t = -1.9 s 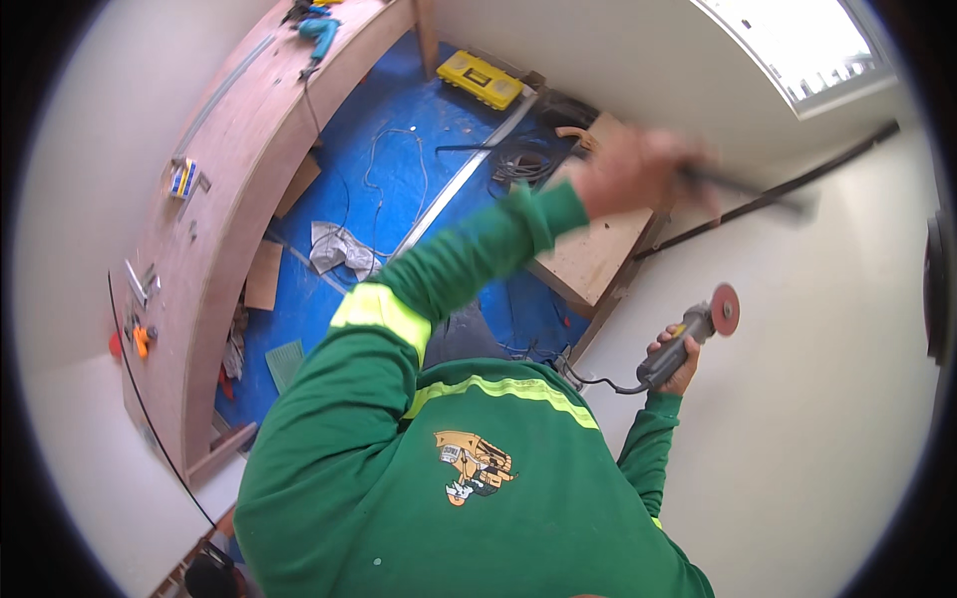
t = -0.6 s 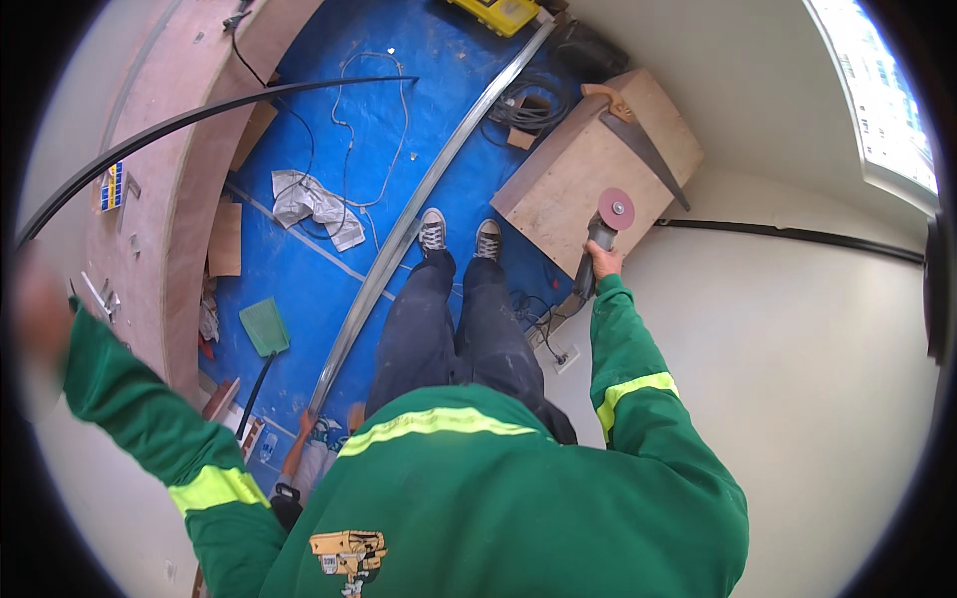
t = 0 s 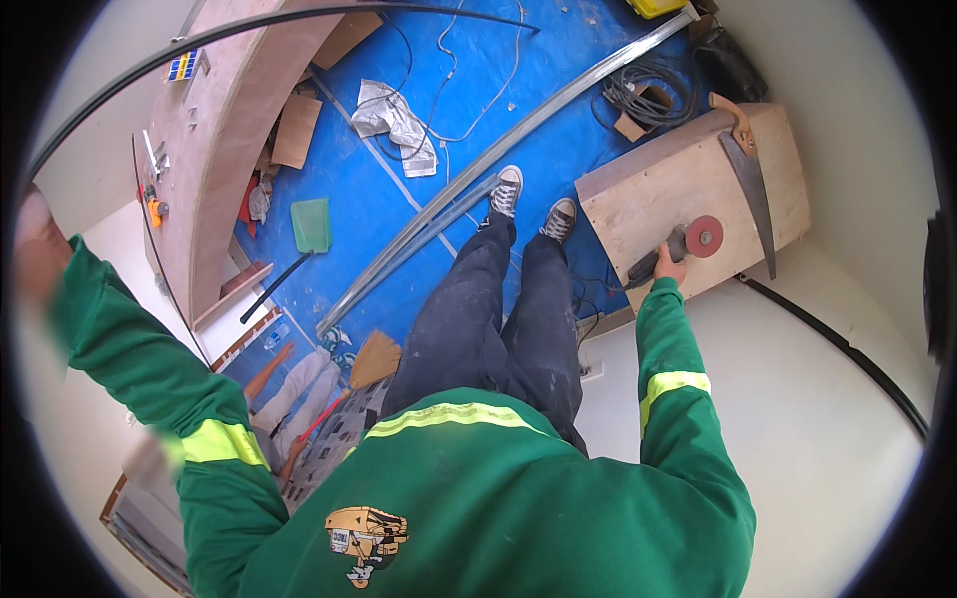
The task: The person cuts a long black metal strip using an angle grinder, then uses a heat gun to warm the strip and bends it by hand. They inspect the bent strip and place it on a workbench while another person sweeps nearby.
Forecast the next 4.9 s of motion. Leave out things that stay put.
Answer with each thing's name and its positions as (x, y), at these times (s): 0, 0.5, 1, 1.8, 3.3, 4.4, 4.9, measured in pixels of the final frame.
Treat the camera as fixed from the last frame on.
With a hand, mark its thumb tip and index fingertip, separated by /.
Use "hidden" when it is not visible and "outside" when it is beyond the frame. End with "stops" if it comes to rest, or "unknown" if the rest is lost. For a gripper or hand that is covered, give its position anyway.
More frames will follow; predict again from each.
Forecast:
long black strip: hidden (97, 177) (104, 427) (116, 400) (160, 478) (179, 471) (193, 509)
right hand: (662, 241)/(672, 251) (642, 271)/(653, 281) (640, 241)/(662, 236) (98, 485)/(83, 471) (141, 527)/(132, 517) (170, 553)/(167, 551) (179, 553)/(171, 544)

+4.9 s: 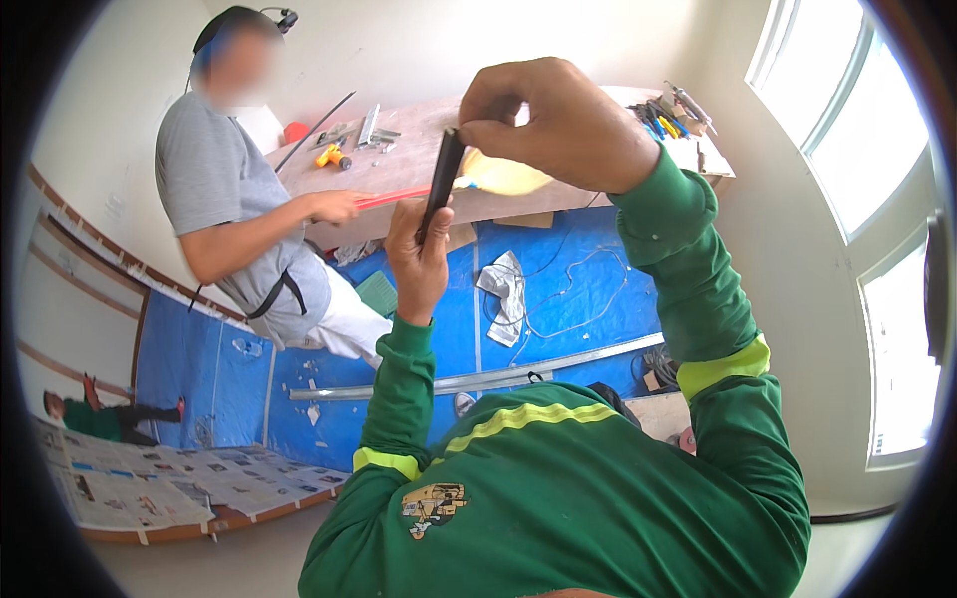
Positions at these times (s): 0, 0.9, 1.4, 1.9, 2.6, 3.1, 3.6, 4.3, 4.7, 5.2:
long black strip: (438, 194) (403, 219) (258, 312) (224, 319) (250, 263) (279, 250) (332, 235) (312, 258) (212, 315) (237, 341)
orange corded drill: hidden (96, 377) (96, 377) (96, 377) (96, 377) (96, 377) (96, 377) (150, 408) (185, 375) (199, 377)
left hand: (447, 210)/(447, 205) (412, 225)/(410, 225) (241, 335)/(268, 281) (200, 358)/(206, 329) (412, 487)/(408, 482) (402, 493)/(405, 494) (198, 446)/(180, 468) (180, 409)/(159, 399) (241, 372)/(225, 356) (284, 375)/(265, 352)
right hand: (479, 132)/(477, 123) (523, 117)/(519, 136) (332, 346)/(310, 294) (264, 350)/(263, 339) (255, 298)/(259, 296) (279, 287)/(287, 292) (320, 271)/(330, 282) (294, 288)/(306, 301) (204, 370)/(215, 337) (236, 378)/(239, 354)

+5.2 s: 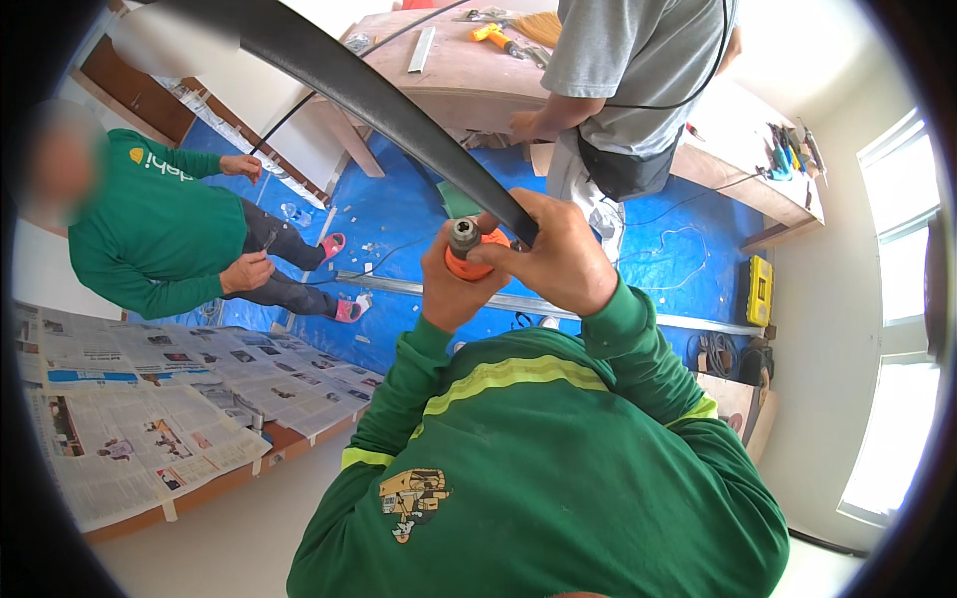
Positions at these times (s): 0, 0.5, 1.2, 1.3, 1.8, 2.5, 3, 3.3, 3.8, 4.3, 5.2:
long black strip: (501, 205) (553, 233) (506, 259) (541, 228) (593, 215) (773, 353) (803, 323) (835, 359) (838, 445) (868, 384) (863, 289)
orange corded drill: (471, 251) (490, 280) (497, 282) (499, 276) (509, 270) (477, 309) (612, 289) (668, 299) (690, 300) (824, 259) (820, 150)
left hand: (515, 268)/(486, 229) (516, 290)/(493, 247) (517, 302)/(496, 255) (517, 301)/(496, 254) (522, 294)/(504, 248) (477, 339)/(468, 314) (558, 324)/(549, 285) (587, 328)/(586, 287) (618, 325)/(617, 289) (748, 274)/(745, 242) (766, 146)/(757, 141)
right hand: (479, 261)/(491, 224) (506, 282)/(496, 240) (492, 311)/(499, 237) (505, 284)/(524, 214) (524, 264)/(543, 202) (730, 311)/(732, 301) (767, 292)/(763, 286) (820, 318)/(812, 312) (842, 412)/(833, 403) (869, 364)/(861, 358) (892, 285)/(883, 278)

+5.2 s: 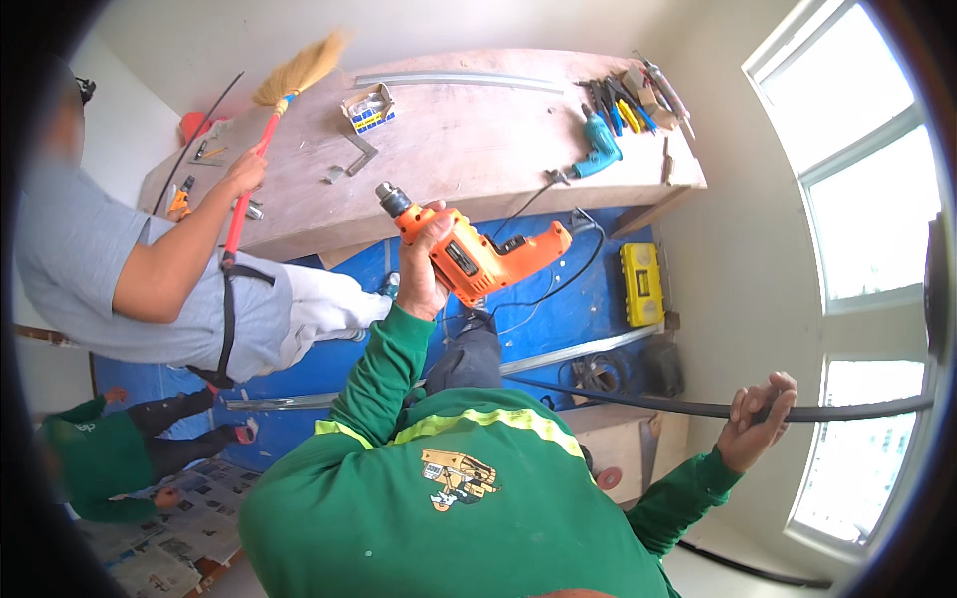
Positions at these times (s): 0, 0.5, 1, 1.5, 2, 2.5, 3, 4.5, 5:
long black strip: (715, 410) (739, 193) (750, 124) (669, 78) (593, 78) (559, 94) (534, 121) (463, 163) (546, 223)
orange corded drill: (468, 257) (482, 141) (481, 142) (489, 126) stops
left hand: (443, 221)/(443, 207) (469, 123)/(467, 130) (476, 126)/(468, 129) (508, 187)/(479, 184) (558, 393)/(551, 390) (559, 315)/(542, 317) (612, 345)/(607, 340) (566, 376)/(562, 371) (526, 410)/(525, 403)
right hand: (795, 395)/(777, 375) (779, 139)/(762, 143) (727, 110)/(715, 122) (650, 83)/(643, 99) (592, 114)/(580, 138) (554, 128)/(554, 158) (531, 164)/(537, 192) (465, 209)/(494, 223) (553, 298)/(550, 292)

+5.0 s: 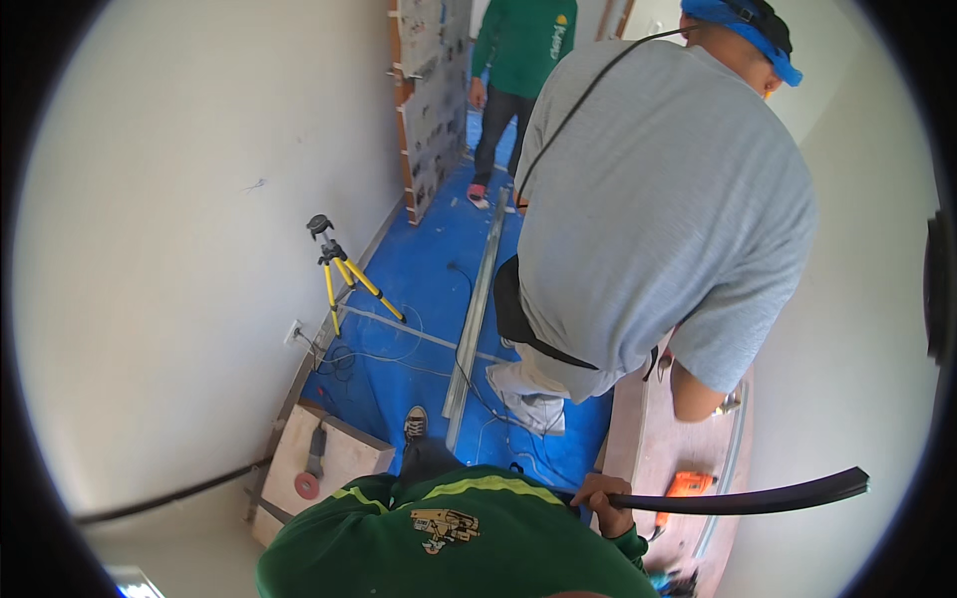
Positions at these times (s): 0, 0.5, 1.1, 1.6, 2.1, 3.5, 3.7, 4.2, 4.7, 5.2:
long black strip: (646, 502) (594, 397) (547, 355) (550, 349) (547, 335) (488, 309) (468, 305) (442, 296) (403, 302) (414, 266)
left hand: (415, 454)/(419, 455) (367, 368)/(371, 369) (375, 426)/(379, 430) (380, 387)/(383, 392) (411, 417)/(416, 396) (324, 437)/(341, 432) (324, 425)/(337, 421) (314, 438)/(334, 437) (289, 243)/(305, 193) (346, 72)/(391, 72)
right hand: (594, 498)/(581, 502) (541, 374)/(523, 409) (488, 350)/(482, 375) (497, 346)/(490, 365) (496, 337)/(493, 358) (458, 325)/(459, 350) (443, 317)/(447, 346) (424, 311)/(430, 339) (391, 322)/(405, 347) (407, 335)/(417, 331)

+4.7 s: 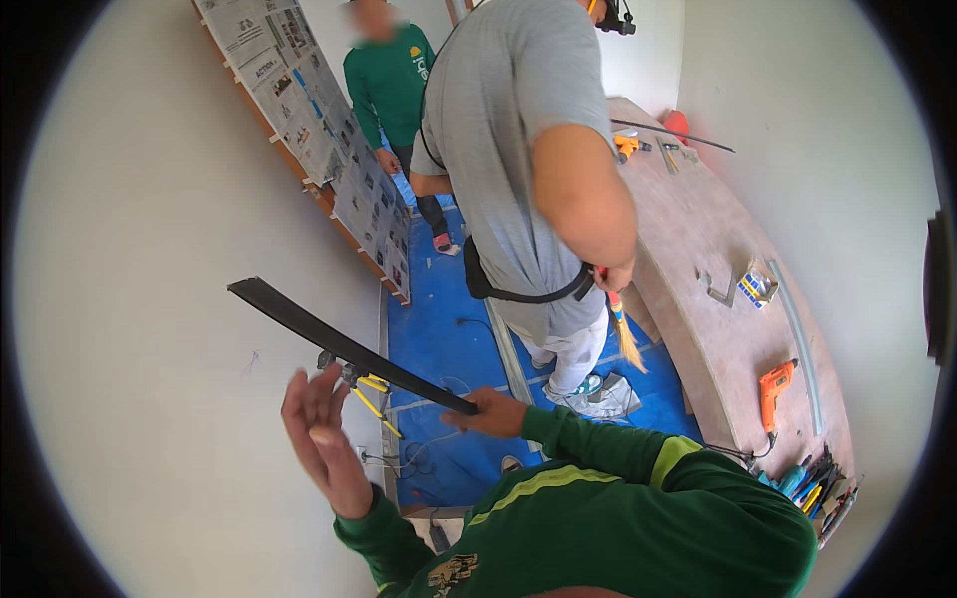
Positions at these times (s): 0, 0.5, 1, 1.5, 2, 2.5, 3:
long black strip: (441, 396) (433, 375) (518, 286) (597, 296) (652, 314) (675, 311) (684, 325)
left hand: (321, 433)/(303, 374) (266, 271)/(303, 237) (458, 137)/(488, 132) (601, 139)/(602, 146) (686, 162)/(685, 149) (711, 172)/(716, 162) (733, 185)/(721, 157)
right hand: (442, 420)/(466, 431) (462, 422)/(468, 412) (579, 197)/(583, 162) (602, 94)/(598, 82) (683, 96)/(677, 94) (720, 108)/(710, 116) (764, 109)/(750, 109)

